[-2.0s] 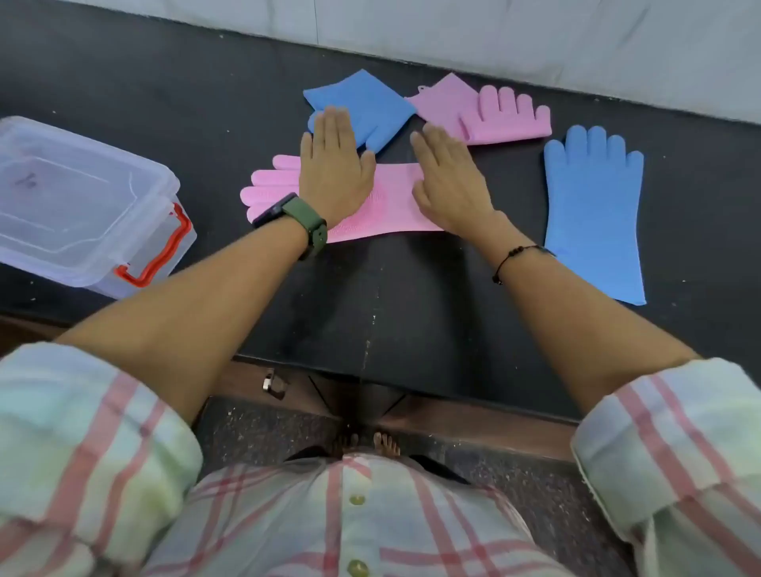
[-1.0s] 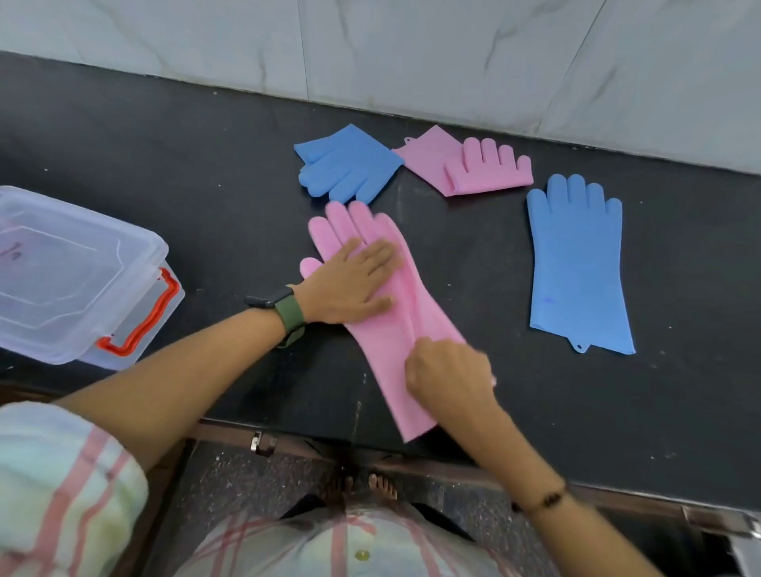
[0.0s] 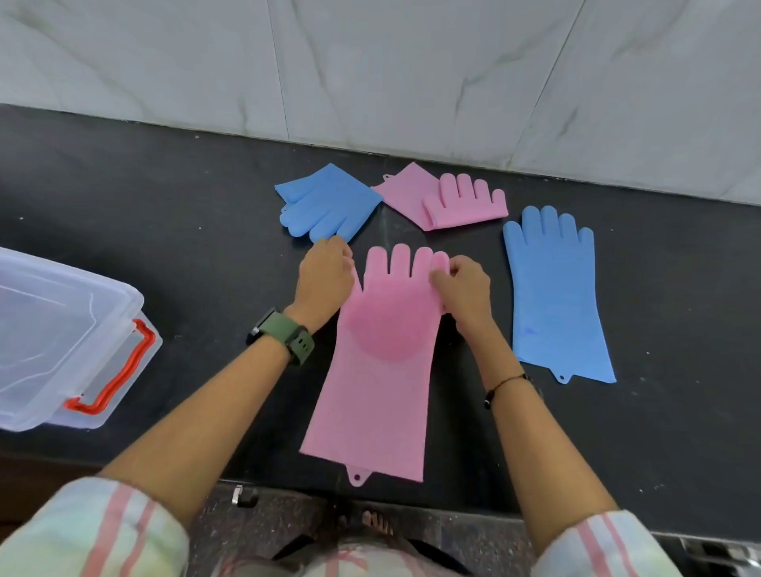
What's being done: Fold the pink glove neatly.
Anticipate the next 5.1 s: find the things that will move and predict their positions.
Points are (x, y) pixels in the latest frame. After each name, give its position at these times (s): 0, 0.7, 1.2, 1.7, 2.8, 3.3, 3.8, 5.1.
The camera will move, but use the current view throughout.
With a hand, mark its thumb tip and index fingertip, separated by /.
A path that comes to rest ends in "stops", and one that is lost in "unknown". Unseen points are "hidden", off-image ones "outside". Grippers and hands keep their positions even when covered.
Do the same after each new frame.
pink silicone glove: (440, 200) (439, 200) (446, 198) (458, 168) (384, 349) (385, 357) stops
left hand: (334, 256)/(345, 262) (397, 304)/(395, 282) (451, 205)/(429, 203) (427, 155)/(435, 152) (349, 277)/(357, 276) (344, 281)/(348, 290) (344, 274)/(361, 285) (326, 419)/(332, 373)
right hand: (438, 267)/(441, 279) (465, 217)/(473, 207) (498, 218)/(503, 210) (498, 159)/(508, 153) (439, 283)/(438, 279) (447, 278)/(445, 270) (444, 279)/(451, 269) (425, 451)/(432, 420)

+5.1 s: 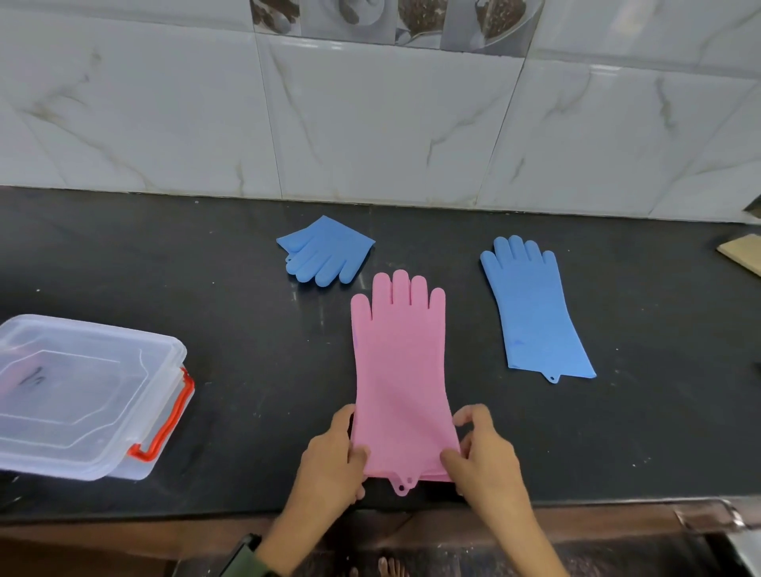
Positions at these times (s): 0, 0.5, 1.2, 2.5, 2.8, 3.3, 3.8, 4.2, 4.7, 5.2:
pink silicone glove: (401, 381) (400, 381) (400, 384) (402, 389) (401, 389) (401, 371) (399, 350) stops
pink silicone glove: (401, 377) (400, 378) (404, 384) (406, 388) (405, 387) (406, 370) (402, 349) stops
left hand: (357, 440)/(356, 398) (359, 438)/(361, 389) (349, 459)/(356, 463) (338, 440)/(372, 431) (334, 442)/(364, 430) (373, 415)/(381, 404) (364, 340)/(364, 356) (354, 338)/(356, 350) (347, 366)/(372, 349) (366, 389)/(383, 345)
right hand: (451, 455)/(453, 425) (440, 467)/(430, 425) (461, 478)/(454, 482) (465, 450)/(436, 437) (456, 439)/(438, 429) (443, 381)/(432, 376) (431, 333)/(447, 348) (435, 321)/(445, 344) (439, 355)/(430, 340) (448, 372)/(419, 333)

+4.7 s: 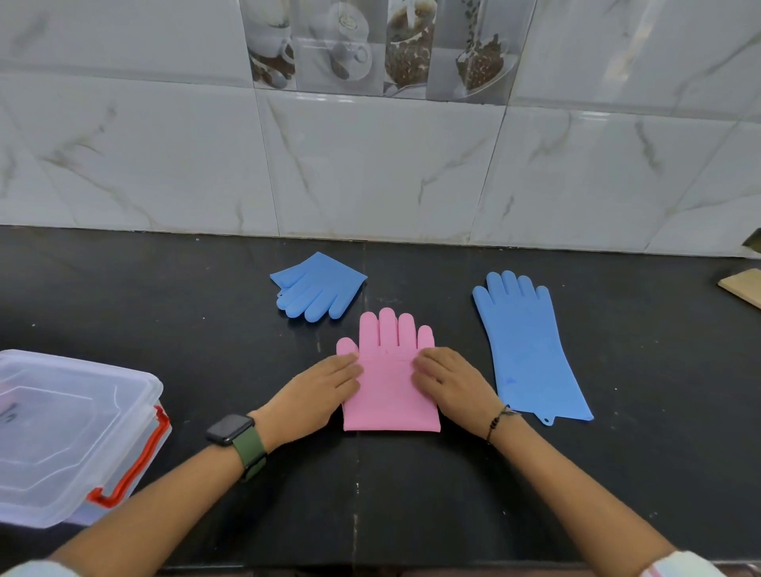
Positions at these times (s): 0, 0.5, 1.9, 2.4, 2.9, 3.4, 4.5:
pink silicone glove: (389, 387) (389, 385) (390, 363) (393, 367) (394, 364) (396, 374) (203, 393)
pink silicone glove: (389, 384) (389, 382) (390, 361) (393, 366) (394, 363) (396, 372) (202, 392)
left hand: (332, 404)/(358, 387) (348, 429)/(369, 382) (357, 340)/(349, 356) (392, 357)/(385, 355) (394, 361)/(392, 329) (410, 341)/(397, 347) (194, 339)/(167, 361)
right hand: (427, 393)/(418, 378) (436, 411)/(406, 370) (424, 345)/(433, 335) (398, 351)/(394, 324) (406, 343)/(416, 312) (419, 414)/(410, 411) (219, 392)/(191, 372)

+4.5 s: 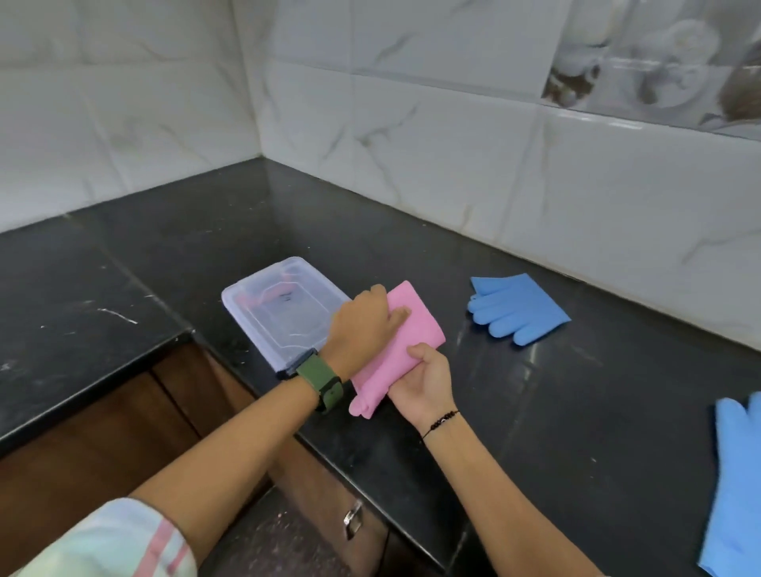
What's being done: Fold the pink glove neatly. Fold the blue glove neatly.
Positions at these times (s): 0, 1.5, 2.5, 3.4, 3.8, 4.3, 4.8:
pink silicone glove: (396, 346) (424, 428) (418, 401) stops
pink silicone glove: (396, 345) (424, 428) (418, 401) stops
blue silicone glove: (740, 494) (740, 494) outside (676, 483) (581, 525) (583, 520) (689, 514)
left hand: (403, 303)/(379, 309) (429, 389)/(438, 351) outside (637, 449)/(660, 471) (548, 491)/(566, 472) (661, 576)/(608, 496) outside/(747, 502)
right hand: (402, 353)/(390, 326) (429, 382)/(429, 347) outside (742, 515)/(739, 496) (645, 546)/(671, 500) (649, 479)/(644, 471) outside

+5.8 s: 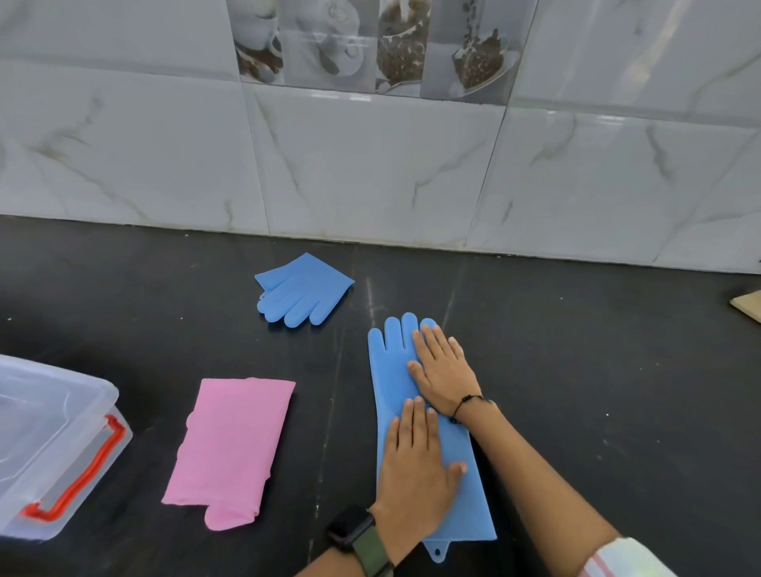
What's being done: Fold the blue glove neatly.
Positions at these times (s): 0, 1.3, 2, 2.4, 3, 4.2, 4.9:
blue silicone glove: (303, 290) (300, 291) (367, 296) (437, 411) (426, 417) (422, 421) (421, 425)
left hand: (465, 467)/(426, 409) (329, 278)/(320, 280) (322, 184)/(359, 192) (381, 309)/(398, 314) (390, 342)/(391, 331) (390, 417)/(384, 373) (387, 475)/(404, 464)
right hand: (411, 359)/(417, 327) (333, 292)/(321, 294) (408, 265)/(388, 258) (448, 348)/(439, 337) (442, 375)/(436, 363) (458, 366)/(467, 364) (457, 464)/(484, 421)

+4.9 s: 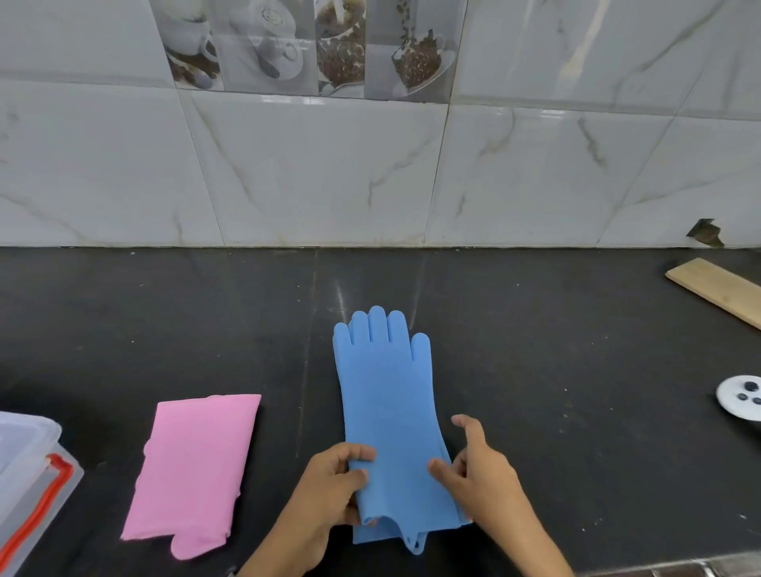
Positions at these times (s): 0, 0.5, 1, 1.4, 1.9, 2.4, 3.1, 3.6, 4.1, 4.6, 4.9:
blue silicone glove: (392, 431) (391, 428) (395, 429) (397, 430) (403, 431) (405, 431) (402, 430) (378, 443) (381, 428) (390, 411) (391, 408)
blue silicone glove: (391, 422) (392, 428) (395, 429) (397, 430) (401, 432) (403, 432) (399, 431) (374, 440) (375, 425) (384, 410) (385, 407)
left hand: (361, 477)/(377, 463) (360, 475)/(371, 449) (363, 494)/(377, 459) (378, 496)/(382, 460) (378, 517)/(393, 475) (384, 539)/(404, 495) (375, 514)/(379, 518) (313, 513)/(346, 511) (322, 461)/(358, 454) (355, 459)/(366, 422) (345, 454)/(371, 402)
right hand: (428, 456)/(452, 411) (438, 487)/(446, 466) (460, 484)/(452, 455) (469, 492)/(463, 495) (476, 487)/(461, 475) (478, 485)/(458, 473) (458, 484)/(452, 480) (428, 490)/(413, 497) (412, 448)/(400, 449) (415, 416)/(406, 419) (424, 407)/(422, 425)

